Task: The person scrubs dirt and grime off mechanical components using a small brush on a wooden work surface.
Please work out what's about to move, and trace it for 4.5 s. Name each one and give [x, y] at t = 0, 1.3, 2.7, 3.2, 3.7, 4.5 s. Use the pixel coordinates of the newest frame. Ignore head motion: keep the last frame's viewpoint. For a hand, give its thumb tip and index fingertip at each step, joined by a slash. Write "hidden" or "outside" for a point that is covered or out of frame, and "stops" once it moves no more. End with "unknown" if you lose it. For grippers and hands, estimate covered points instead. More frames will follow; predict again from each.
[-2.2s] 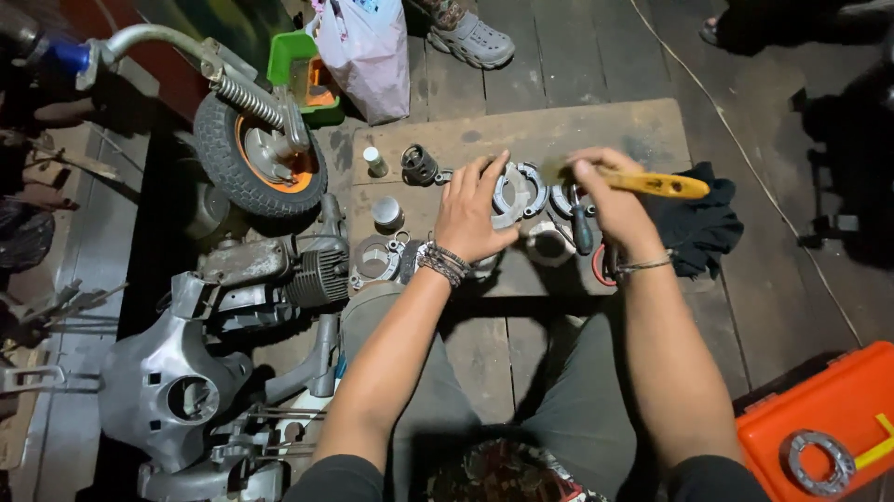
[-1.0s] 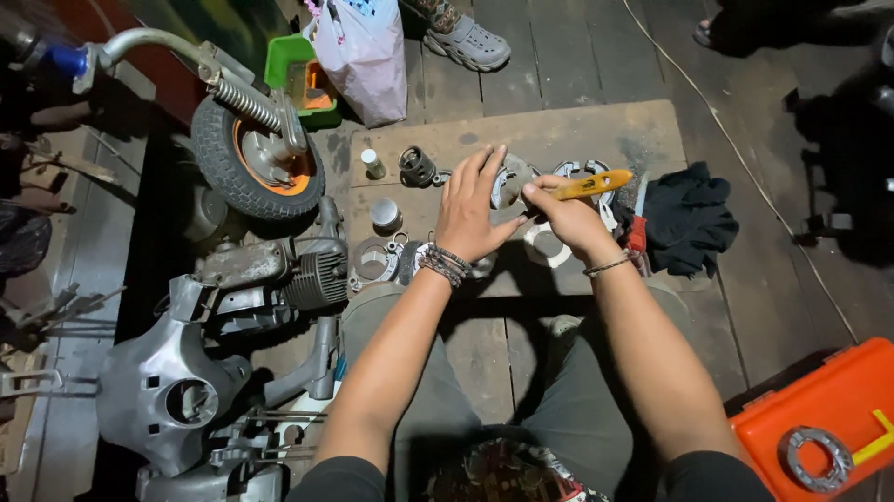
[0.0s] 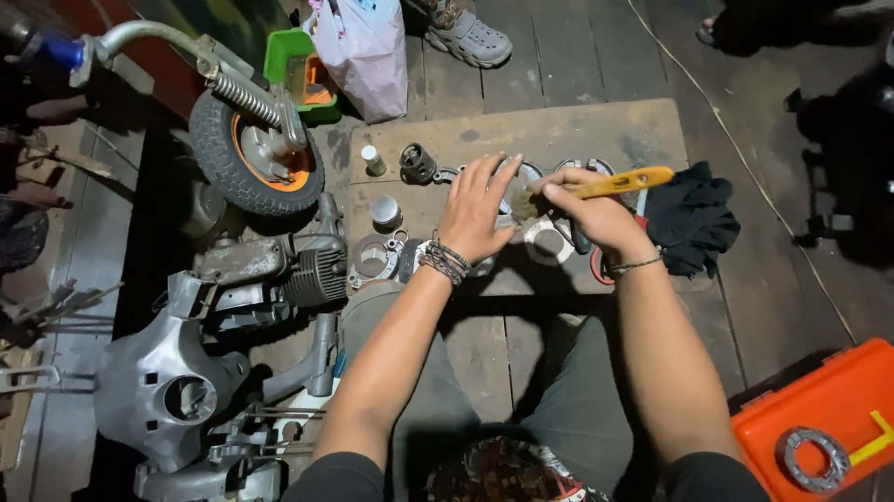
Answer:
yellow-handled brush: [598, 188] [621, 178] [612, 179] [623, 180] [603, 180] [577, 185]
left hand: [511, 226]/[519, 155] [512, 224]/[513, 151] [512, 216]/[496, 145] [516, 217]/[499, 146] [528, 226]/[522, 152] [524, 214]/[497, 140]
right hand: [540, 190]/[533, 189] [581, 168]/[583, 174] [565, 170]/[559, 164] [574, 163]/[570, 159] [553, 180]/[546, 179] [526, 185]/[527, 188]

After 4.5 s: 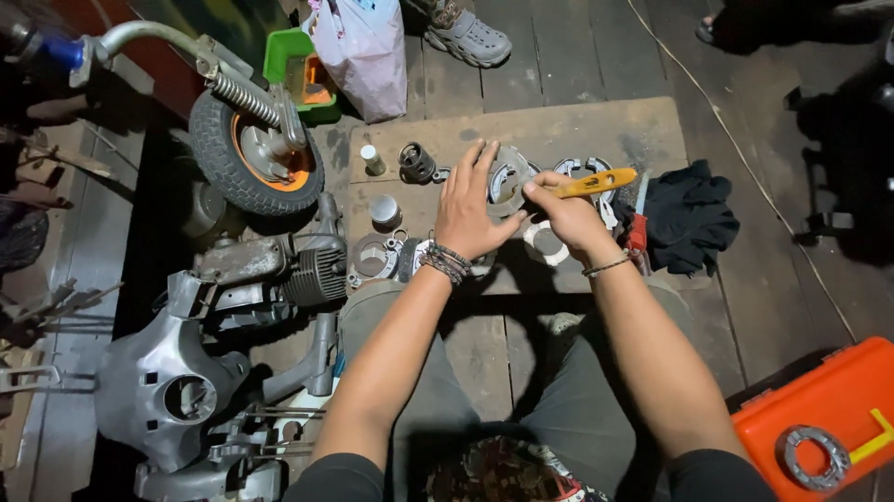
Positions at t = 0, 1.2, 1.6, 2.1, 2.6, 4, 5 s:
yellow-handled brush: [576, 187] [577, 192] [579, 187] [621, 183] [600, 186] [601, 191] [612, 188]
flat gray metal ring plate: [506, 183] [520, 193] [511, 182] [505, 185] [511, 197] stops
left hand: [523, 216]/[496, 143] [517, 236]/[529, 160] [535, 224]/[505, 144] [515, 217]/[496, 141] [514, 234]/[512, 159] [513, 232]/[511, 157] [516, 235]/[518, 161]
right hand: [525, 187]/[526, 191] [534, 198]/[538, 209] [525, 183]/[523, 192] [569, 165]/[559, 163] [546, 187]/[541, 189] [549, 188]/[540, 185] [557, 183]/[550, 186]

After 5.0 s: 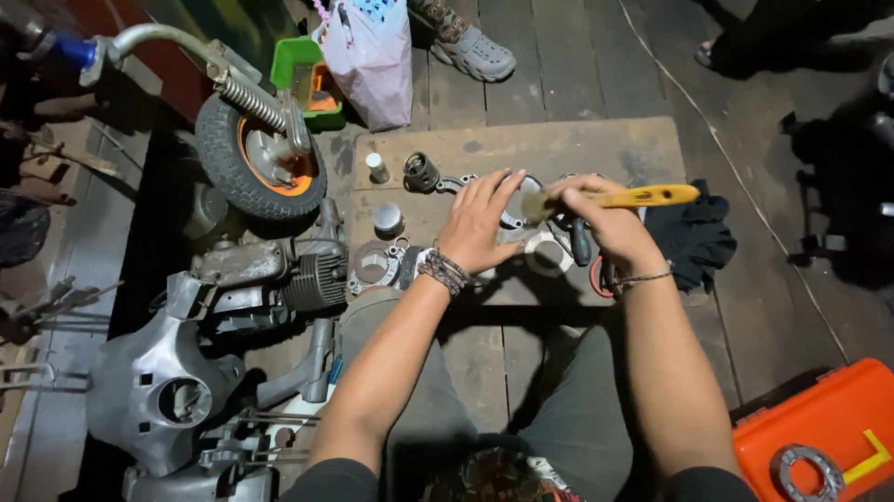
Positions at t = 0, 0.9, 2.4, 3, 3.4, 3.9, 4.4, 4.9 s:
yellow-handled brush: [615, 199] [600, 197] [621, 192] [648, 179] [633, 186] [595, 193] [598, 206] [601, 190]
flat gray metal ring plate: [520, 208] [525, 204] [527, 220] [532, 221] [533, 218] [524, 194] [521, 211] [523, 218]
left hand: [518, 243]/[522, 170] [544, 246]/[517, 158] [526, 251]/[534, 173] [530, 254]/[540, 177] [532, 253]/[539, 178] [536, 242]/[513, 160] [521, 244]/[521, 164] [524, 249]/[519, 165]
right hand: [560, 193]/[553, 196] [544, 187]/[543, 188] [566, 182]/[563, 179] [605, 153]/[597, 152] [583, 174]/[581, 173] [549, 186]/[548, 185] [551, 188]/[543, 191] [569, 166]/[565, 169]

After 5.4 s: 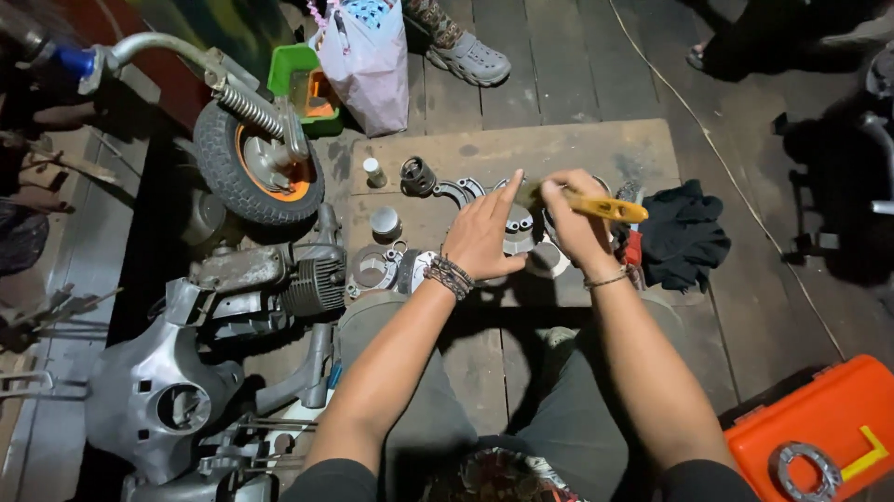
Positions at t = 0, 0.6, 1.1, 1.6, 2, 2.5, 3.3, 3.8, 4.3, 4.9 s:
yellow-handled brush: [590, 205] [592, 191] [604, 200] [603, 191] [616, 192] [681, 197] [699, 210] [684, 202] [672, 207] [673, 208]
flat gray metal ring plate: [517, 226] [519, 223] [509, 208] [488, 192] [479, 230] [472, 262] [478, 257] stops
pale flat metal ring plate: [548, 258] [548, 258] [548, 258] [548, 258] [548, 258] [548, 258] [548, 258] [570, 246] stops
left hand: [521, 255]/[519, 170] [518, 254]/[517, 171] [513, 240]/[500, 161] [502, 215]/[467, 149] [499, 267]/[504, 206] [487, 281]/[493, 233] [541, 266]/[533, 243] [547, 254]/[545, 253] [545, 260]/[542, 259] [555, 288]/[553, 261]
right hand: [547, 184]/[542, 185] [565, 168]/[560, 167] [548, 195]/[542, 188] [567, 183]/[574, 185] [584, 187]/[588, 189] [643, 173]/[639, 173] [652, 179]/[643, 176] [629, 181]/[620, 179] [627, 185]/[620, 185] [631, 187]/[623, 186]

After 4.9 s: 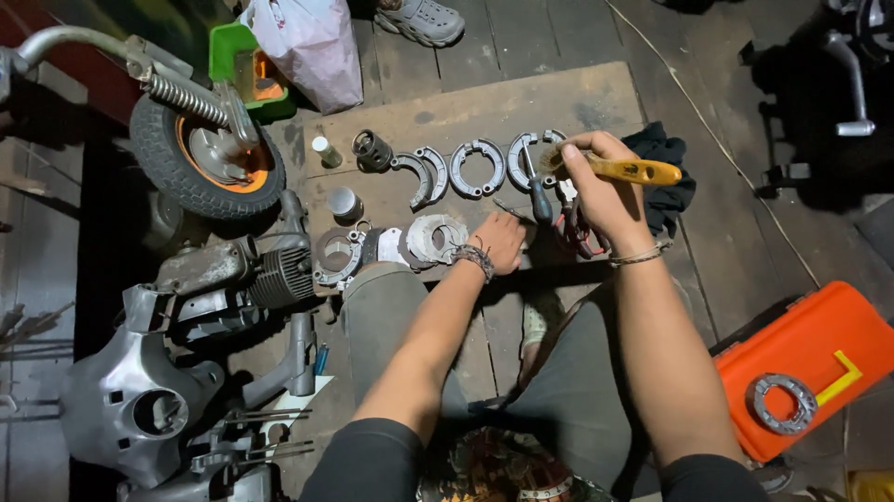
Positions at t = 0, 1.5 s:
yellow-handled brush: [612, 167] [554, 179]
left hand: [518, 259]/[515, 232] [459, 146]/[468, 148]
right hand: [568, 149]/[561, 149] [514, 156]/[516, 141]

